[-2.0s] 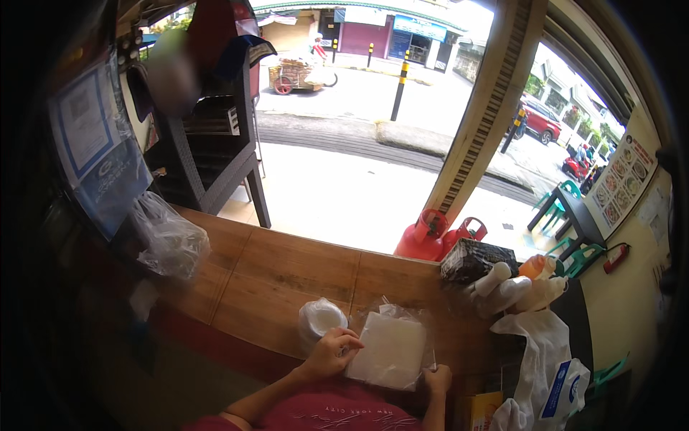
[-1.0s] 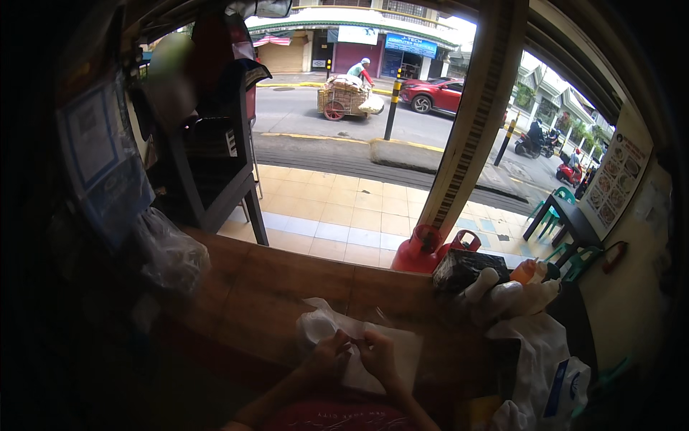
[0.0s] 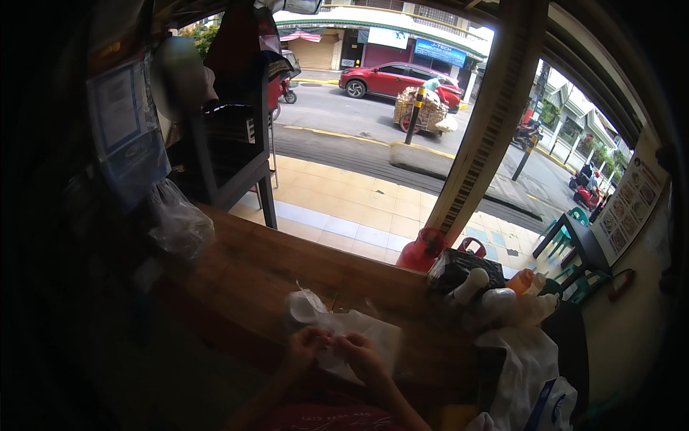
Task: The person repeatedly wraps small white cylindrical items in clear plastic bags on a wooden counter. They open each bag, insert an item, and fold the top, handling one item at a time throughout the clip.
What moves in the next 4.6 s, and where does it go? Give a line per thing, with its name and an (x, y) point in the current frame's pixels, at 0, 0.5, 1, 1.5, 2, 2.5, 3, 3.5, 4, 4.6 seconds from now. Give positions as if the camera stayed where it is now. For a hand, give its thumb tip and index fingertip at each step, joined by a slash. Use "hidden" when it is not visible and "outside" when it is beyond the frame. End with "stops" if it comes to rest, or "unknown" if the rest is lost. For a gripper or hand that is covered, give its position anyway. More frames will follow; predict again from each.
clear plastic bag: (325, 321) (324, 317) (315, 307) (321, 304) (357, 274) (350, 281) (373, 309) (353, 294) (311, 303) (301, 310)
left hand: (326, 338)/(327, 335) (333, 340)/(328, 337) (309, 310)/(312, 311) (306, 305)/(309, 297) (332, 281)/(343, 270) (345, 321)/(365, 307) (358, 349)/(392, 342) (342, 339)/(380, 335) (292, 309)/(318, 293) (283, 338)/(283, 322)
right hand: (341, 337)/(335, 340) (342, 340)/(344, 341) (351, 323)/(336, 328) (343, 322)/(352, 308) (382, 312)/(379, 297) (347, 310)/(346, 300) (359, 307)/(358, 305) (346, 308)/(349, 292) (296, 310)/(294, 307) (300, 318)/(304, 319)

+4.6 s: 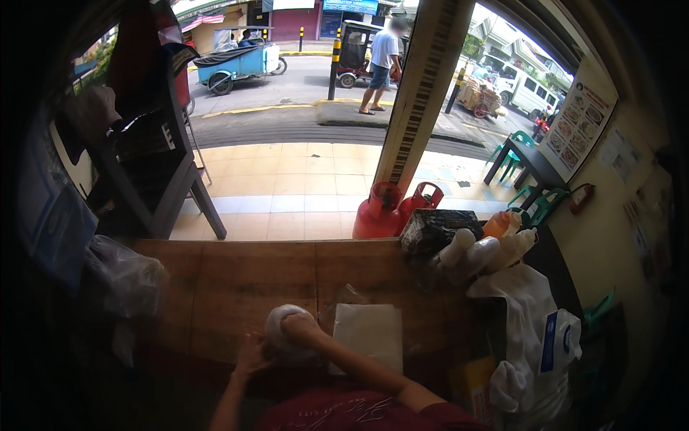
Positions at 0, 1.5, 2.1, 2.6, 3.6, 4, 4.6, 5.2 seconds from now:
clear plastic bag: hidden (367, 323) (354, 317) (354, 317) (329, 312) (312, 293) (344, 318) (345, 314)
left hand: (280, 357)/(272, 340) (350, 341)/(341, 331) (356, 327)/(353, 324) (346, 322)/(347, 324) (278, 294)/(281, 290) (292, 292)/(288, 285) (342, 318)/(339, 315) (314, 320)/(318, 311)
right hand: (288, 331)/(291, 330) (395, 310)/(399, 311) (358, 320)/(355, 321) (352, 324)/(350, 323) (403, 306)/(402, 306) (410, 306)/(419, 305) (351, 314)/(349, 313) (374, 305)/(377, 295)

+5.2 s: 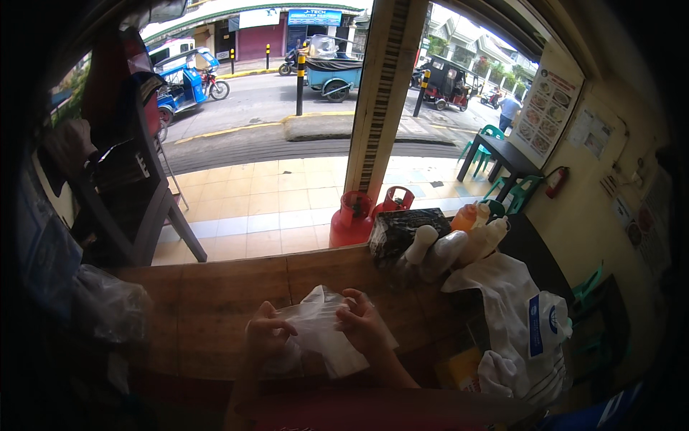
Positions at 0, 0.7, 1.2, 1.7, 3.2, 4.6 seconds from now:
clear plastic bag: (315, 320) (328, 319) (335, 317) (327, 318) (269, 343) (268, 339)
clear plastic bag: hidden hidden hidden hidden (311, 298) (325, 301)
left hand: (287, 329)/(290, 320) (341, 359)/(352, 333) (349, 384)/(360, 350) (338, 385)/(354, 348) (309, 387)/(302, 383) (330, 331)/(330, 325)
right hand: (341, 309)/(344, 298) (319, 319)/(315, 313) (326, 301)/(322, 293) (313, 314)/(305, 304) (280, 339)/(275, 337) (366, 315)/(376, 310)

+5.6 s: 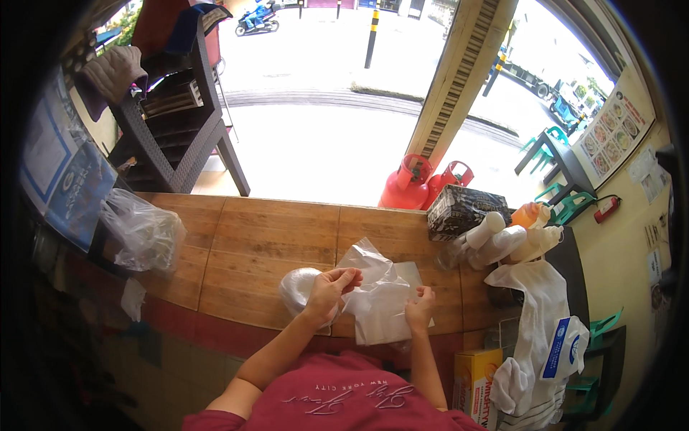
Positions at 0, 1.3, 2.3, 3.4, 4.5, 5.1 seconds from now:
clear plastic bag: (372, 276) (492, 248) (345, 258) (357, 283) (310, 293) (305, 294)
left hand: (353, 270)/(358, 271) (358, 315)/(361, 295) (313, 264)/(321, 248) (348, 339)/(372, 320) (297, 301)/(315, 267) (298, 328)/(293, 311)
right hand: (409, 298)/(417, 288) (506, 264)/(507, 255) (375, 271)/(378, 255) (343, 271)/(332, 268) (306, 296)/(309, 295) (304, 295)/(308, 295)

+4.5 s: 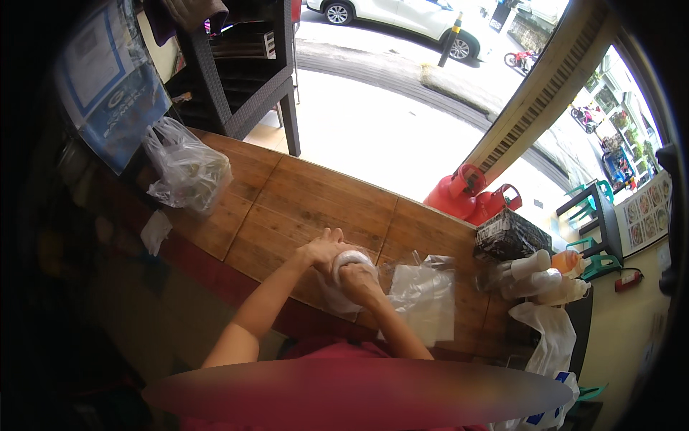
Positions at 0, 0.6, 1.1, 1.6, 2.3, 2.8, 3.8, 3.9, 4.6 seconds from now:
clear plastic bag: (420, 289) (420, 289) (420, 289) (420, 289) (420, 289) (416, 293) (391, 290) (387, 291) (407, 273)
left hand: (331, 279)/(358, 250) (324, 306)/(324, 288) (369, 306)/(369, 292) (320, 300)/(318, 280) (332, 287)/(343, 259) (310, 256)/(307, 232) (358, 280)/(366, 270) (358, 287)/(368, 276) (404, 314)/(446, 313)
right hand: (343, 276)/(345, 277) (341, 275)/(345, 276) (339, 274)/(342, 275) (338, 274)/(341, 275) (332, 272)/(340, 275) (399, 317)/(396, 321) (437, 290)/(431, 287) (432, 289)/(429, 285) (385, 267)/(382, 258)

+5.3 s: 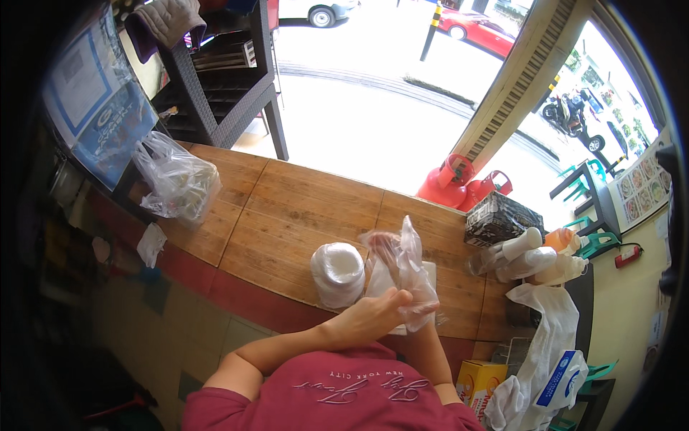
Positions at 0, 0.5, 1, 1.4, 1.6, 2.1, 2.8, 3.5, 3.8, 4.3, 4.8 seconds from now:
clear plastic bag: (404, 272) (356, 260) (336, 270) stops
clear plastic bag: hidden hidden (393, 275) (393, 275) (393, 275) (393, 275) (393, 277) (415, 292) (416, 290) (403, 290) (399, 292)
left hand: (396, 317)/(432, 301) (345, 290)/(383, 258) (319, 277)/(343, 250) (320, 288)/(311, 272) (334, 320)/(328, 303) (359, 314)/(359, 307) (328, 268)/(332, 259) (385, 284)/(377, 266) (387, 286)/(383, 283) (400, 288)/(396, 290) (398, 281)/(397, 288)
right hand: (386, 262)/(388, 249) (330, 272)/(331, 264) (333, 271)/(336, 271) (333, 271)/(335, 270) (331, 268)/(333, 268) (330, 268)/(332, 267) (387, 290)/(394, 280) (461, 293)/(464, 292) (391, 287)/(396, 285) (412, 283)/(407, 285) (400, 292)/(400, 286)

